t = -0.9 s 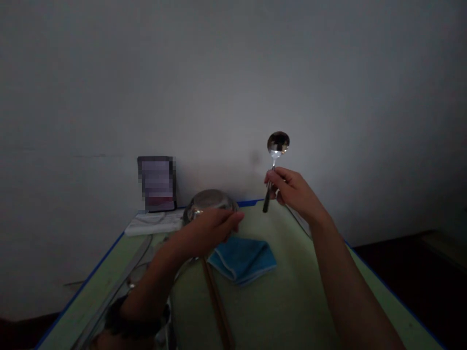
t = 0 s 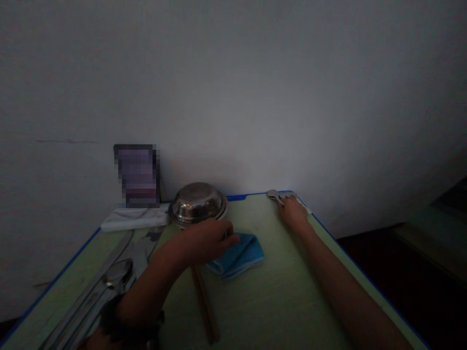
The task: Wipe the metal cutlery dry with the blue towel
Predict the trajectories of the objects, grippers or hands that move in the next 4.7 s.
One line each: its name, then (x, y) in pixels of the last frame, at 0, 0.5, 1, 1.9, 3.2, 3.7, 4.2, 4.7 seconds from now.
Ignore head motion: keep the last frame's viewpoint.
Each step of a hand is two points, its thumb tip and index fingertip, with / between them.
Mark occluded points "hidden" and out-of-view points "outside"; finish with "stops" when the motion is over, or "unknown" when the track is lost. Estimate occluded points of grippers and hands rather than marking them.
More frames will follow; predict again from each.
blue towel: (238, 255) (238, 255) (238, 255) (192, 280) (189, 283) (194, 276) (199, 272) (199, 273)
round metal soup spoon: (285, 202) (283, 203) (286, 212) stops
small metal soup spoon: (119, 275) (119, 275) (119, 275) (119, 275) outside (101, 298) (101, 300) (92, 316)
left hand: (239, 237)/(230, 245) (237, 240)/(229, 248) (197, 225)/(191, 229) (158, 272)/(160, 265) (114, 298)/(118, 291) (146, 252)/(150, 244) (140, 264)/(146, 238) (124, 248)/(128, 242)
right hand: (281, 204)/(282, 205) (279, 207)/(280, 202) (227, 226)/(230, 226) (189, 266)/(200, 265) (190, 262)/(201, 263) stops

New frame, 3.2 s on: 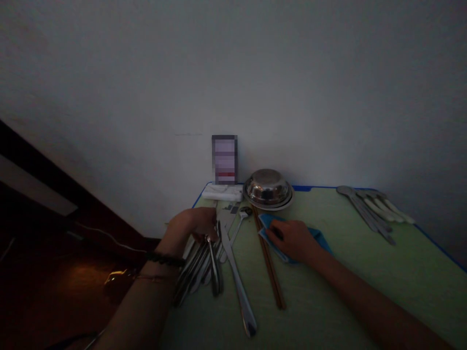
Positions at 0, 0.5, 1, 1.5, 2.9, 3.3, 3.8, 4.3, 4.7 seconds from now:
blue towel: (292, 240) (292, 238) (293, 238) (293, 239) (293, 239) (293, 239) (293, 239) (292, 239) (342, 230)
oval metal spoon: (236, 230) (236, 230) (236, 230) (236, 230) (248, 212) (245, 210) (243, 210) (246, 212) (283, 199)
small metal soup spoon: (212, 258) (227, 232) (235, 231) (240, 236) stops
left hand: (218, 239)/(218, 236) (232, 215)/(233, 210) (231, 222)/(231, 205) (219, 208)/(219, 205) (243, 215)/(241, 209) (241, 213)/(239, 208) (241, 210)/(238, 208) (247, 203)/(243, 205) (273, 187)/(267, 205)
right hand: (267, 231)/(273, 235) (269, 231)/(274, 234) (269, 230)/(274, 234) (269, 230)/(273, 233) (269, 230)/(274, 233) (270, 230)/(273, 233) (269, 230)/(274, 233) (304, 240)/(288, 229) (333, 201)/(336, 205)

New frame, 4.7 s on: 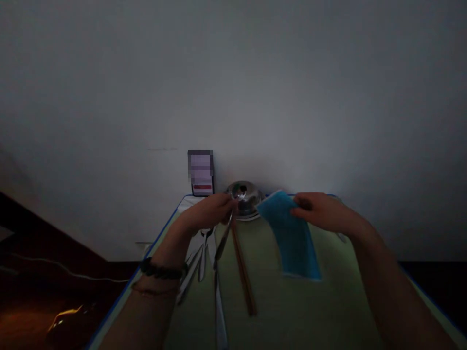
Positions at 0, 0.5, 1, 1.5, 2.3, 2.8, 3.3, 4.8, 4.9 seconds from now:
blue towel: (293, 236) (290, 183) (285, 216) (269, 194) (259, 189) (259, 190) (253, 195) (266, 179) (268, 178)
oval metal spoon: (231, 220) (251, 195) (241, 199) (231, 182) (227, 195) (239, 207) (233, 213) (263, 208) (270, 209)
left hand: (241, 202)/(236, 218) (253, 202)/(251, 213) (236, 206)/(236, 219) (230, 192)/(227, 205) (227, 176)/(228, 186) (203, 169)/(191, 154) (195, 188)/(195, 190) (259, 200)/(258, 204) (259, 205)/(258, 213)
right hand: (290, 211)/(294, 215) (302, 158)/(300, 161) (278, 179)/(273, 180) (275, 174)/(267, 171) (265, 166)/(261, 177) (262, 167)/(261, 179) (254, 172)/(254, 184) (280, 159)/(274, 161) (283, 158)/(278, 159)

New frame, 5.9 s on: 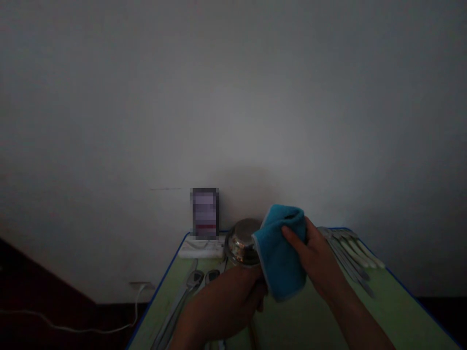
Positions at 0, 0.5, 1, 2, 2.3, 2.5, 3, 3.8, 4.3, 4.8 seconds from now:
blue towel: (281, 251) (296, 249) (299, 246) (297, 249) (297, 249) (297, 249) (297, 248) (297, 249) (296, 251) (293, 252)
oval metal spoon: (263, 282) (271, 244) (267, 262) (289, 288) (290, 288) (291, 288) (289, 287) (292, 290) (291, 292) (288, 295)
left hand: (264, 285)/(270, 295) (259, 255)/(257, 273) (232, 218)/(223, 203) (225, 246)/(222, 248) (226, 249)/(223, 256) (227, 245)/(224, 249) (242, 230)/(239, 226) (233, 234)/(229, 228) (232, 224)/(229, 221) (224, 230)/(220, 223)
right hand: (284, 224)/(284, 220) (298, 228)/(292, 218) (302, 221)/(296, 220) (298, 224)/(294, 224) (298, 223)/(294, 223) (298, 223)/(293, 224) (299, 223)/(295, 222) (298, 223)/(295, 223) (296, 224)/(293, 224) (294, 226)/(290, 225)

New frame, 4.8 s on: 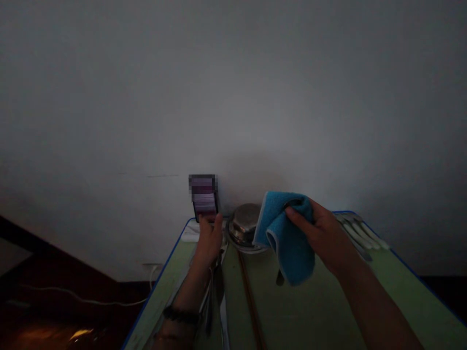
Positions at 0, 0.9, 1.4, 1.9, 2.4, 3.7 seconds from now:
blue towel: (287, 235) (292, 211) (287, 217) (281, 227) (321, 287) (299, 276)
oval metal spoon: (280, 277) (284, 259) (282, 263) (280, 267) (279, 272) (262, 266)
left hand: (221, 215)/(217, 209) (272, 257)/(275, 272) (284, 270)/(285, 256) (273, 280)/(281, 274) (269, 281)/(256, 295) (256, 280)/(251, 291)
right hand: (288, 209)/(285, 209) (314, 194)/(303, 191) (314, 198)/(299, 197) (290, 219)/(293, 195) (322, 269)/(319, 268) (297, 270)/(281, 264)

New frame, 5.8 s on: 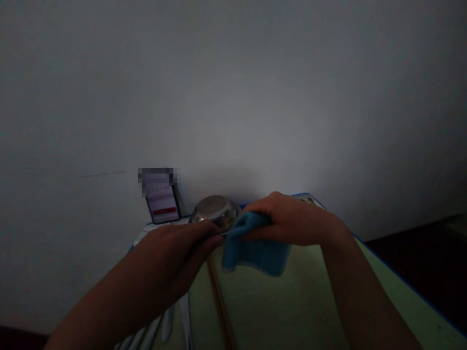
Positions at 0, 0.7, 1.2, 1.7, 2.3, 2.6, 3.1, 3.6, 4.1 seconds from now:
blue towel: (254, 245) (267, 250) (274, 231) (271, 234) (261, 250) (264, 246) (266, 239) (271, 228) (265, 209)
oval metal spoon: (223, 233) (233, 234) (235, 225) (229, 222) (227, 231) (227, 229) (222, 227) (225, 220) (224, 213)
left hand: (217, 243)/(216, 251) (224, 239)/(214, 249) (225, 236)/(226, 234) (221, 230)/(213, 237) (226, 241)/(237, 241) (215, 237)/(215, 240) (211, 238)/(201, 245) (217, 231)/(205, 250) (210, 218)/(212, 237)
right hand: (246, 239)/(241, 234) (257, 242)/(247, 234) (261, 224)/(258, 216) (258, 224)/(258, 220) (246, 241)/(247, 241) (251, 243)/(250, 235) (253, 228)/(251, 224) (253, 219)/(256, 211) (254, 190)/(258, 194)

